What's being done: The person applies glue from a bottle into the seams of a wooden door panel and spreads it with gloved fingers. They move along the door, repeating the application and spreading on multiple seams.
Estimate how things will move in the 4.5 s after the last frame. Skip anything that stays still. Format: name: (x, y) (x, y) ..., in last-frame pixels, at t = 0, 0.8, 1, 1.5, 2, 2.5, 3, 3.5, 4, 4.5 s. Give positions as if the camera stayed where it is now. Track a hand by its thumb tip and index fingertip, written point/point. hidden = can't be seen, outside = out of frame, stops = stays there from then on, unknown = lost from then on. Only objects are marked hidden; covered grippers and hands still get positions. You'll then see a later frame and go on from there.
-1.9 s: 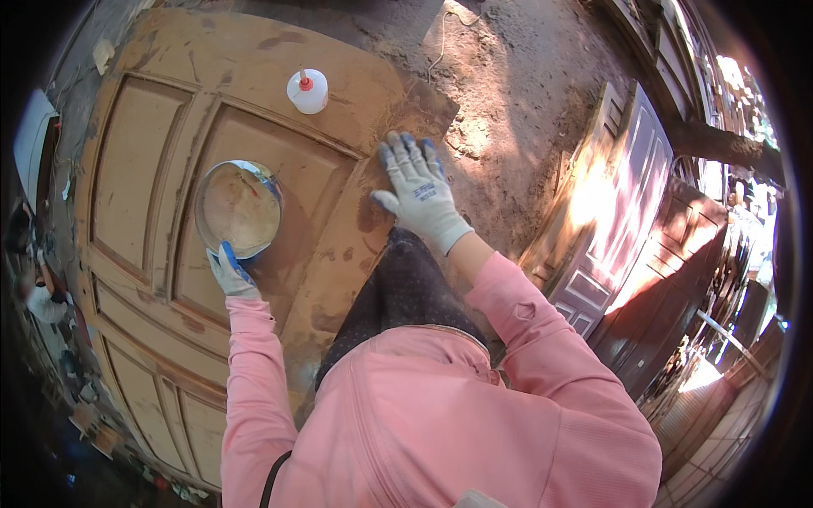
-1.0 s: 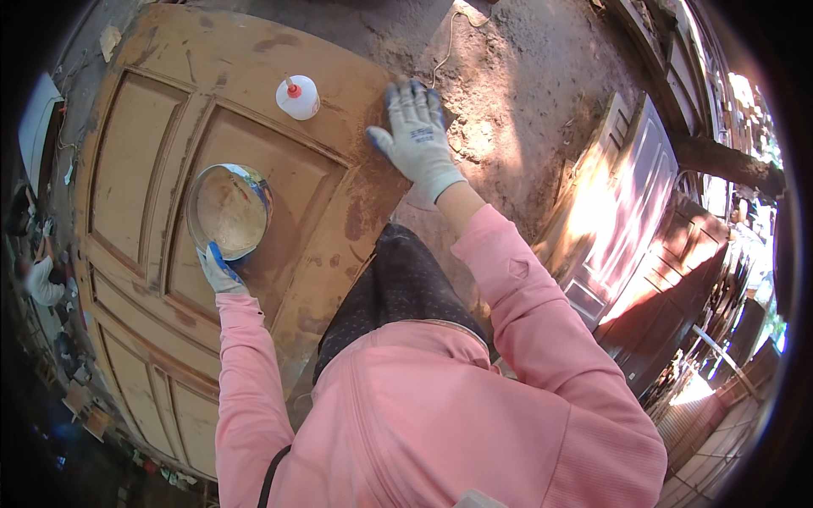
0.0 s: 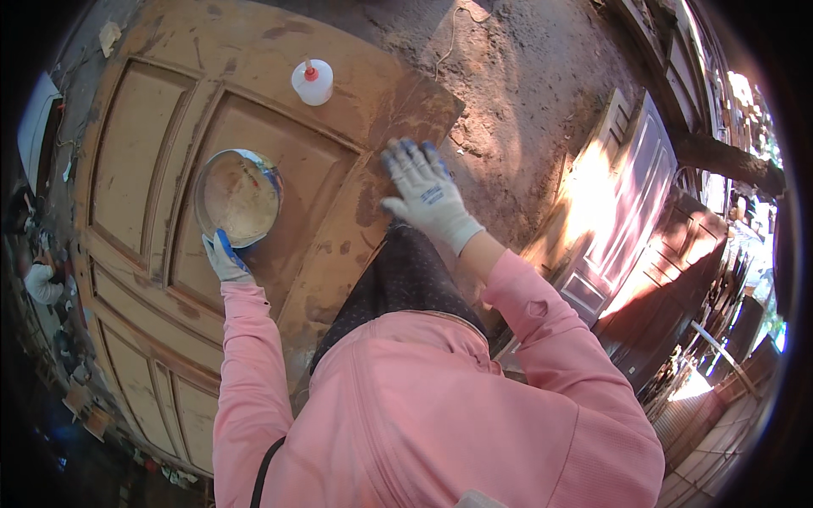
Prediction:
white glue bottle with red nozzle: (313, 81) (313, 81) (313, 81) (313, 81) (338, 78) (451, 164) (434, 165) (428, 163) (438, 153) (435, 153)
round metal tin of sawdust: (238, 198) (242, 196) (242, 196) (254, 195) (271, 186) (257, 190) (250, 192) stops
left hand: (217, 229)/(210, 215) (218, 227)/(212, 213) (219, 225)/(214, 214) (228, 226)/(223, 217) (248, 216)/(233, 203) (230, 222)/(223, 210) (224, 224)/(220, 211) stops
right hand: (382, 200)/(388, 151) (399, 148)/(430, 108) (381, 132)/(406, 90) (358, 151)/(398, 94) (328, 93)/(352, 59) (447, 182)/(459, 144) (442, 178)/(441, 148) (437, 176)/(437, 147) (444, 168)/(450, 141) (442, 171)/(443, 141)

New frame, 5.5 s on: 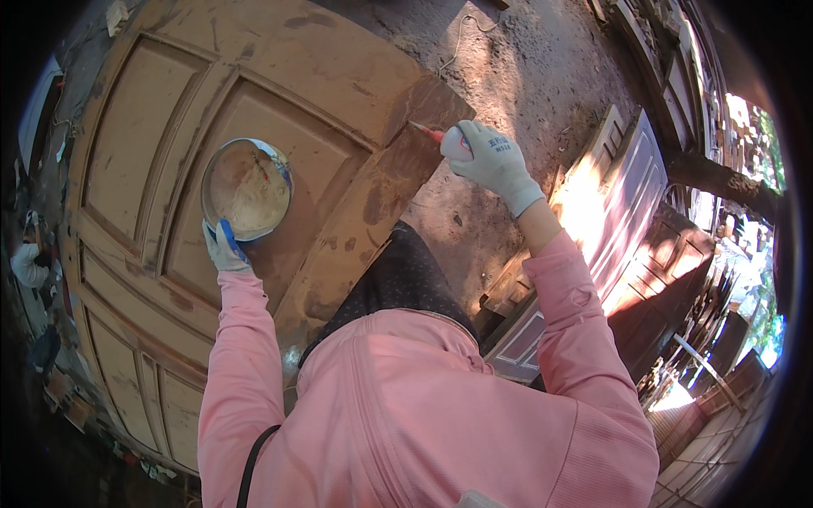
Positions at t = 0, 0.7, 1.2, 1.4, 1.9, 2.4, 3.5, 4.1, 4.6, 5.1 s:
white glue bottle with red nozzle: (455, 144) (451, 147) (460, 136) (457, 140) (459, 136) (470, 122) (445, 162) (359, 247) stops
right hand: (455, 158)/(462, 132) (453, 164)/(457, 132) (462, 155)/(466, 123) (459, 154)/(465, 129) (461, 151)/(468, 129) (470, 137)/(479, 115) (427, 179)/(450, 146) (352, 260)/(357, 219) (395, 214)/(398, 167) (387, 196)/(423, 154)

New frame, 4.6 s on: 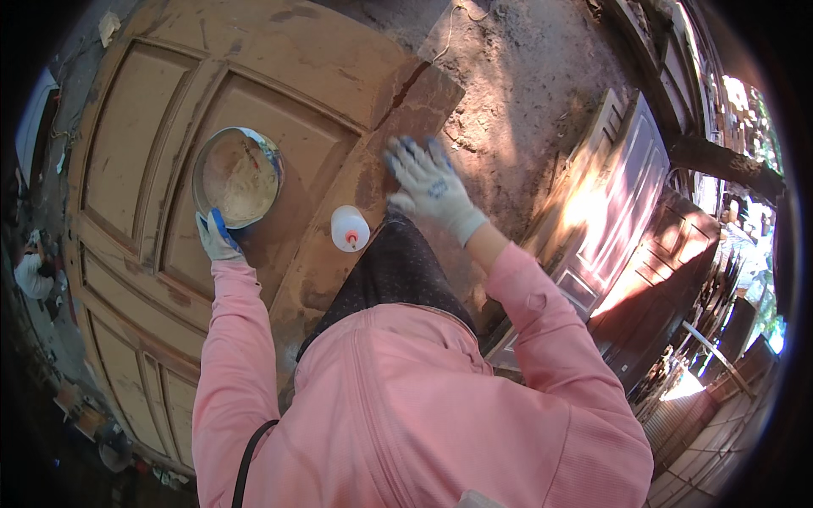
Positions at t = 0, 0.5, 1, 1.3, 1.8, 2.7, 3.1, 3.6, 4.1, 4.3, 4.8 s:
white glue bottle with red nozzle: (349, 229) (349, 229) (349, 229) (349, 229) (349, 229) (349, 229) (350, 227) (358, 229) (346, 246) (336, 248) (319, 259)
left hand: (209, 209)/(210, 197) (209, 213)/(207, 198) (210, 211)/(207, 198) (211, 212)/(210, 201) (211, 213)/(209, 200) (221, 204)/(214, 194) (235, 194)/(220, 186) (251, 193)/(232, 187) (196, 249)/(169, 269) (180, 228)/(151, 244) (201, 229)/(166, 219)
right hand: (389, 199)/(389, 152) (379, 181)/(414, 137) (369, 149)/(407, 110) (367, 173)/(390, 131) (377, 138)/(407, 96) (412, 208)/(418, 196) (350, 246)/(364, 187) (363, 228)/(366, 182) (360, 244)/(359, 199) (355, 246)/(350, 203) (341, 255)/(334, 208)

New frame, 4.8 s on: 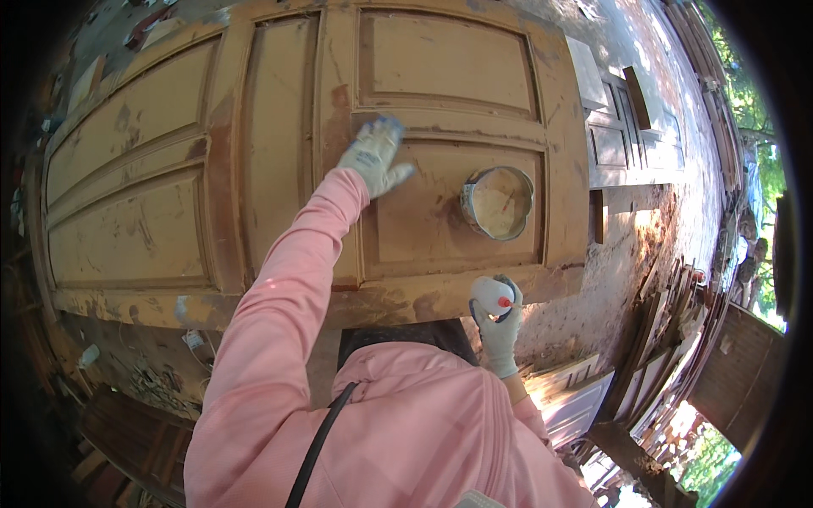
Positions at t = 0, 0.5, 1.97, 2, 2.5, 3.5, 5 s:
white glue bottle with red nozzle: (493, 297) (480, 302) (385, 177) (384, 181) (372, 204) (444, 360) (611, 356)
left hand: (407, 169)/(394, 124) (379, 151)/(359, 112) (326, 137)/(306, 90) (328, 136)/(309, 90) unknown
right hand: (472, 303)/(503, 279) (458, 309)/(490, 285) (373, 194)/(404, 170) (374, 199)/(406, 177) (367, 218)/(400, 197) (422, 353)/(457, 353) (594, 349)/(607, 347)

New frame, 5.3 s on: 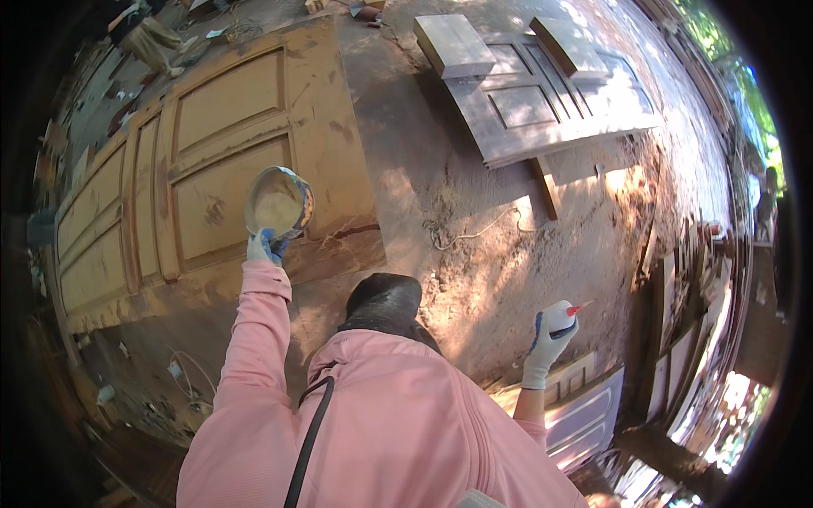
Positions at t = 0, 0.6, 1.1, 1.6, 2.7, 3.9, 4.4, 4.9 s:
white glue bottle with red nozzle: (559, 317) (578, 172) (505, 72) (434, 23) (371, 44) (340, 88) (338, 109) (335, 112)
round metal tin of sawdust: (278, 204) (249, 190) (244, 182) stops
left hand: (264, 226)/(260, 220) (258, 212)/(252, 229) (342, 117)/(305, 120) (335, 115)/(299, 132) (360, 107)/(323, 118) (346, 130)/(310, 138) (344, 141)/(305, 157) unknown
right hand: (541, 314)/(568, 309) (561, 178)/(582, 161) (497, 85)/(503, 60) (435, 36)/(428, 18) (376, 58)/(362, 39) (351, 97)/(329, 83) (349, 109)/(332, 103) (346, 111)/(331, 105)

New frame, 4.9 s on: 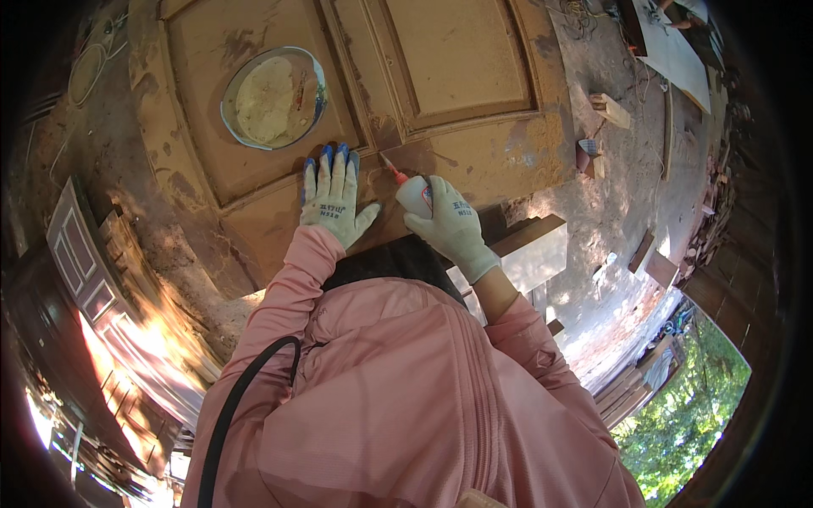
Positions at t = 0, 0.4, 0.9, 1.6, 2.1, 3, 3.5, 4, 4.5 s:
white glue bottle with red nozzle: (414, 194) (415, 194) (427, 192) (450, 201) (511, 211) (565, 190) (550, 191) (545, 199) (565, 181)
round metal tin of sawdust: (273, 99) (273, 99) (273, 99) (273, 99) (264, 99) (469, 156) (475, 154) (475, 154) (454, 153)
right hand: (412, 216)/(427, 184) (411, 217)/(428, 183) (422, 214)/(441, 186) (435, 217)/(458, 186) (492, 219)/(522, 196) (553, 198)/(570, 177) (537, 200)/(554, 177) (533, 205)/(553, 187) (554, 184)/(571, 172)

